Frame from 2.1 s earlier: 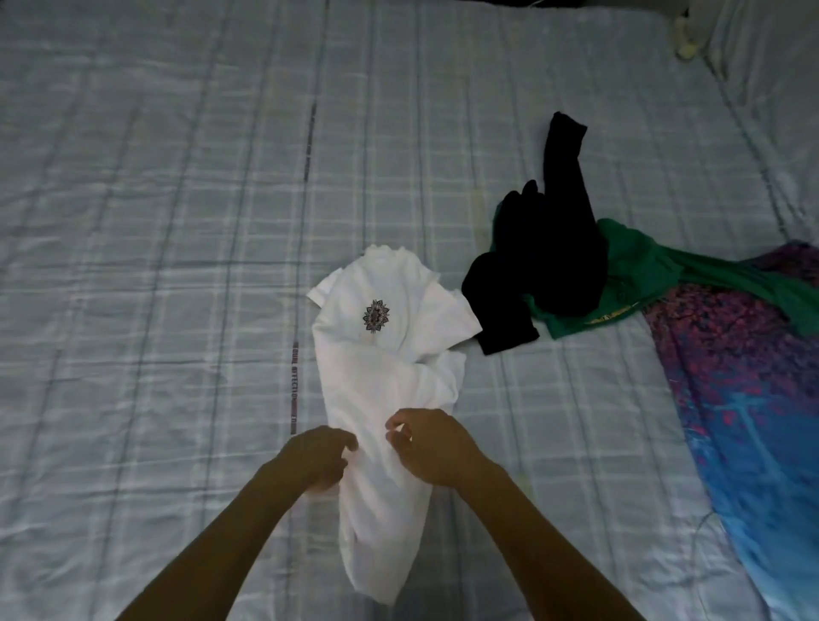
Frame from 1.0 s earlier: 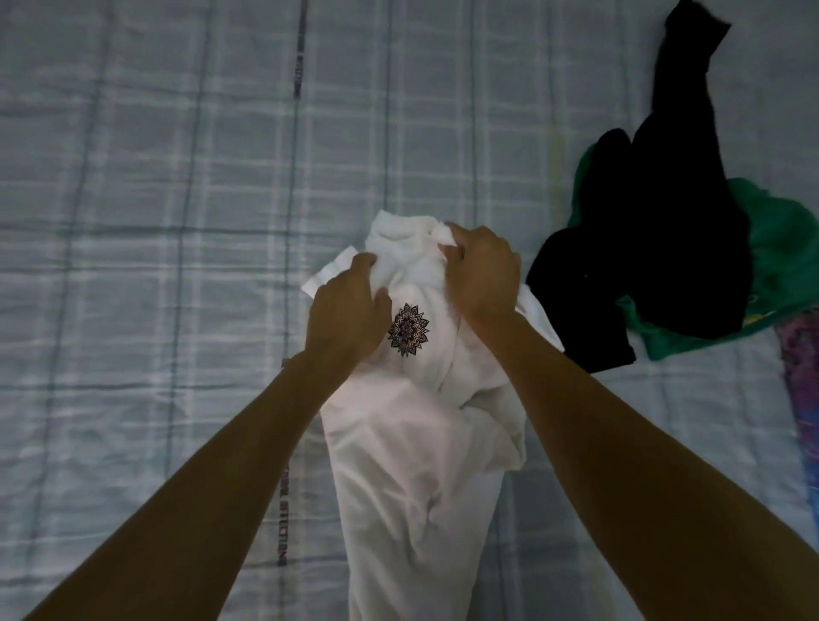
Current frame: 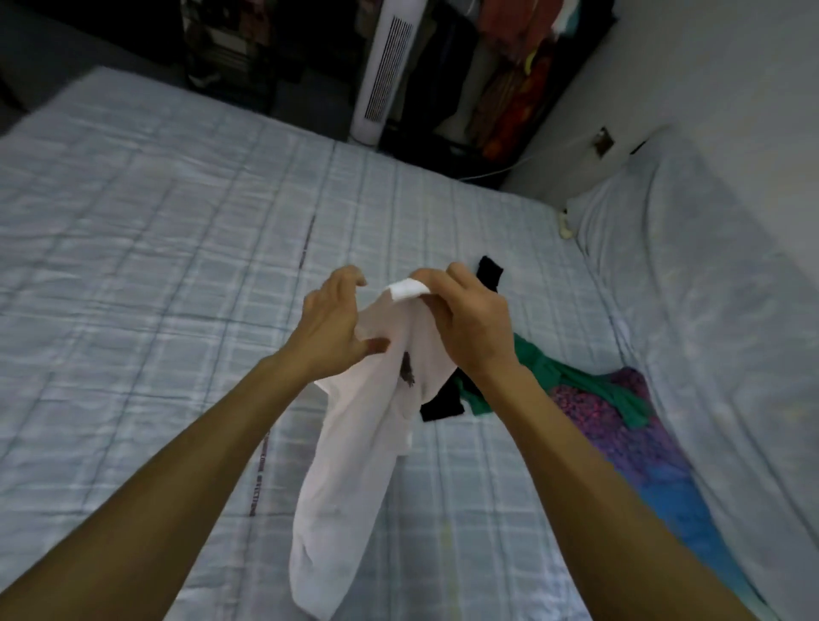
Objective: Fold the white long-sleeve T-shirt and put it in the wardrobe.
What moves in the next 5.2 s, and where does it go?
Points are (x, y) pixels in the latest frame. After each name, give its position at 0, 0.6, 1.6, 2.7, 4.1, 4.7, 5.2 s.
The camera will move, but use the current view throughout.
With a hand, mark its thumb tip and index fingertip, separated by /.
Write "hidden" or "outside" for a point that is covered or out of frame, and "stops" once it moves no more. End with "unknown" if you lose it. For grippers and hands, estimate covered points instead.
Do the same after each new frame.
white long-sleeve T-shirt: (361, 429) outside hidden hidden (321, 481) stops
left hand: (391, 343)/(365, 282) (237, 308)/(274, 305) unknown
right hand: (424, 283)/(414, 277) outside unknown

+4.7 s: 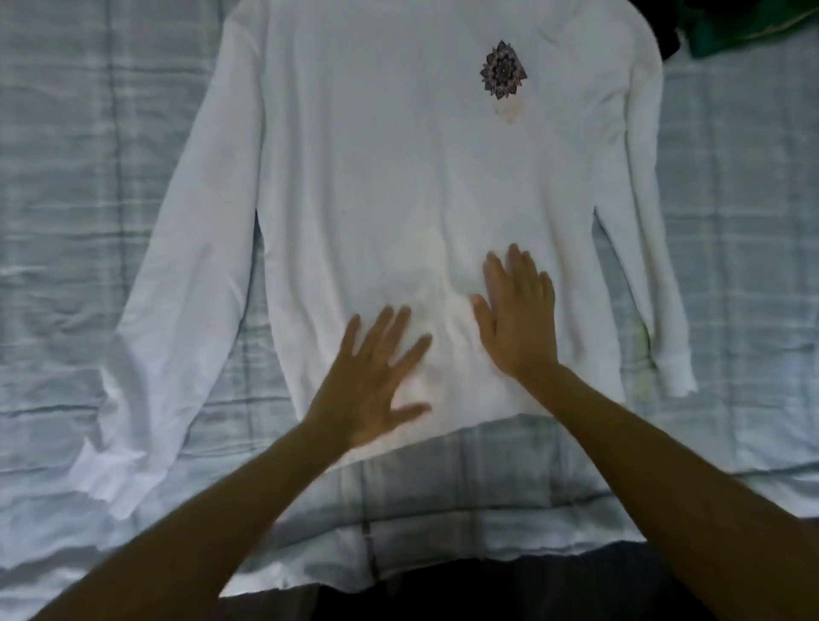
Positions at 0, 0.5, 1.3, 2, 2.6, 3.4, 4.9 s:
white long-sleeve T-shirt: (429, 205) (432, 209) (433, 240) (449, 251) (457, 250) (426, 254) (458, 279)
left hand: (426, 401)/(421, 331) (332, 426)/(381, 373) (167, 390)/(132, 374) (403, 383)/(400, 343) (459, 336)/(452, 299) (421, 393)/(434, 371) (430, 412)/(428, 380)
right hand: (476, 294)/(492, 261) (533, 410)/(542, 350) (419, 378)/(413, 354) (550, 358)/(543, 339) (720, 299)/(724, 281) (475, 367)/(480, 329) (578, 368)/(586, 343)

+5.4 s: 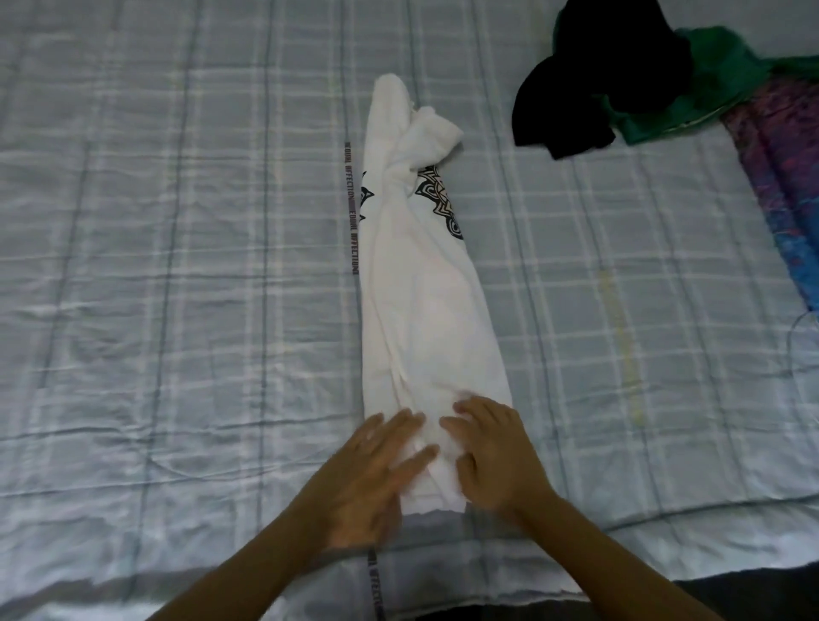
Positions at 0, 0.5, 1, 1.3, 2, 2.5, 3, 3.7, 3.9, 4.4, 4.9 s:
white long-sleeve T-shirt: (422, 307) (425, 299) (427, 333) (426, 300) (436, 289) (415, 245) (416, 282) (418, 276) (432, 299) (417, 223) (417, 228)
left hand: (403, 496)/(432, 442) (406, 468)/(427, 424) (436, 517)/(438, 478) (417, 346)/(410, 323) (456, 310)/(436, 277) (454, 315)/(451, 271) (459, 407)/(460, 360) (431, 402)/(428, 361) (432, 402)/(443, 377) (428, 270)/(410, 212) (433, 303)/(417, 227)
right hand: (459, 453)/(445, 421) (442, 468)/(439, 418) (451, 505)/(457, 483) (508, 291)/(513, 260) (453, 216)/(463, 224) (394, 124)/(398, 119) (416, 223)/(403, 218) (446, 412)/(441, 364) (458, 406)/(453, 380) (433, 265)/(420, 214) (420, 309)/(419, 225)

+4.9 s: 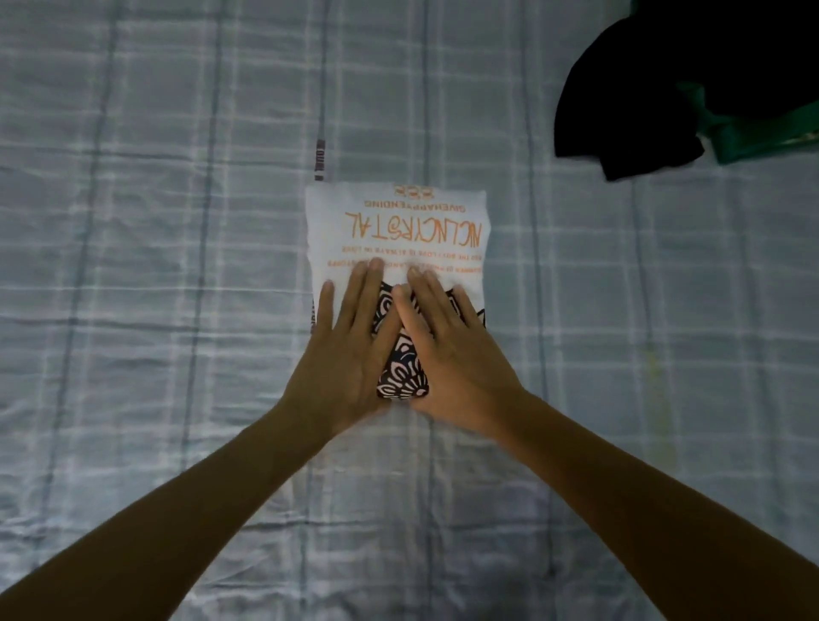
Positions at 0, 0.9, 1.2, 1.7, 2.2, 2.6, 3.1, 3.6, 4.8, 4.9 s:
white long-sleeve T-shirt: (398, 284) (165, 212) hidden hidden hidden hidden hidden hidden hidden hidden
left hand: (412, 388)/(397, 286) (198, 300)/(165, 103) unknown
right hand: (394, 392)/(401, 284) (323, 259)/(238, 110) unknown

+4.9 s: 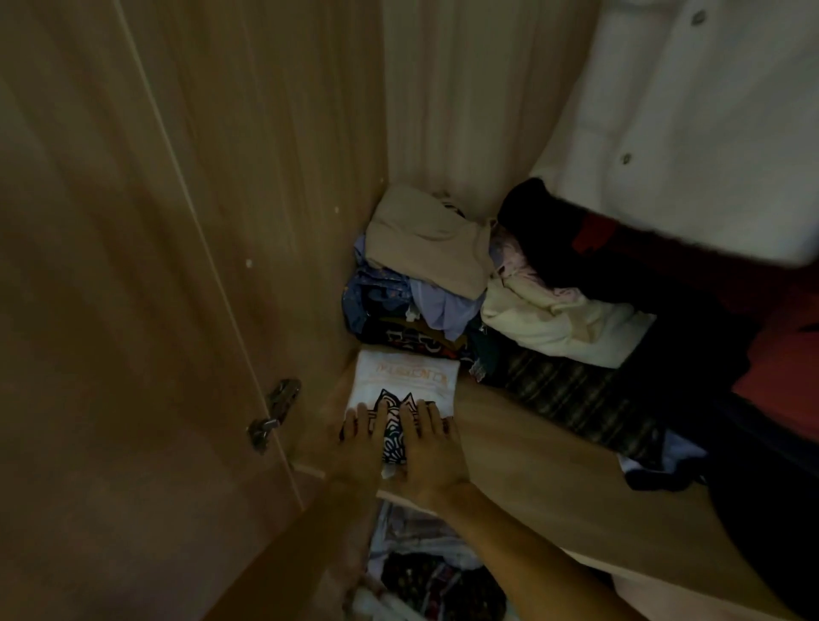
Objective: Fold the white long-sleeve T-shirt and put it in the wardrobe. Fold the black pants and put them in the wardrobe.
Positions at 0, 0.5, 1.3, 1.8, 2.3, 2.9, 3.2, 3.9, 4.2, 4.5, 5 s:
left hand: (397, 502)/(379, 410) (346, 562)/(333, 535) unknown
right hand: (380, 489)/(405, 418) (371, 504)/(370, 468) unknown

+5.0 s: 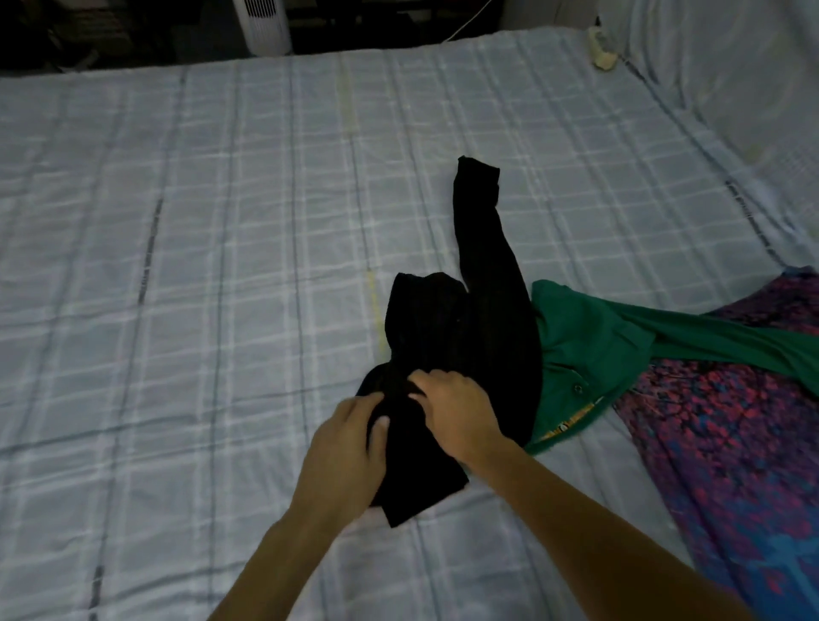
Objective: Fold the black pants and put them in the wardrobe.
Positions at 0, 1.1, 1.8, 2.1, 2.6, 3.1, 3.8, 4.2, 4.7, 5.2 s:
black pants: (448, 359) outside hidden hidden hidden hidden hidden hidden hidden hidden

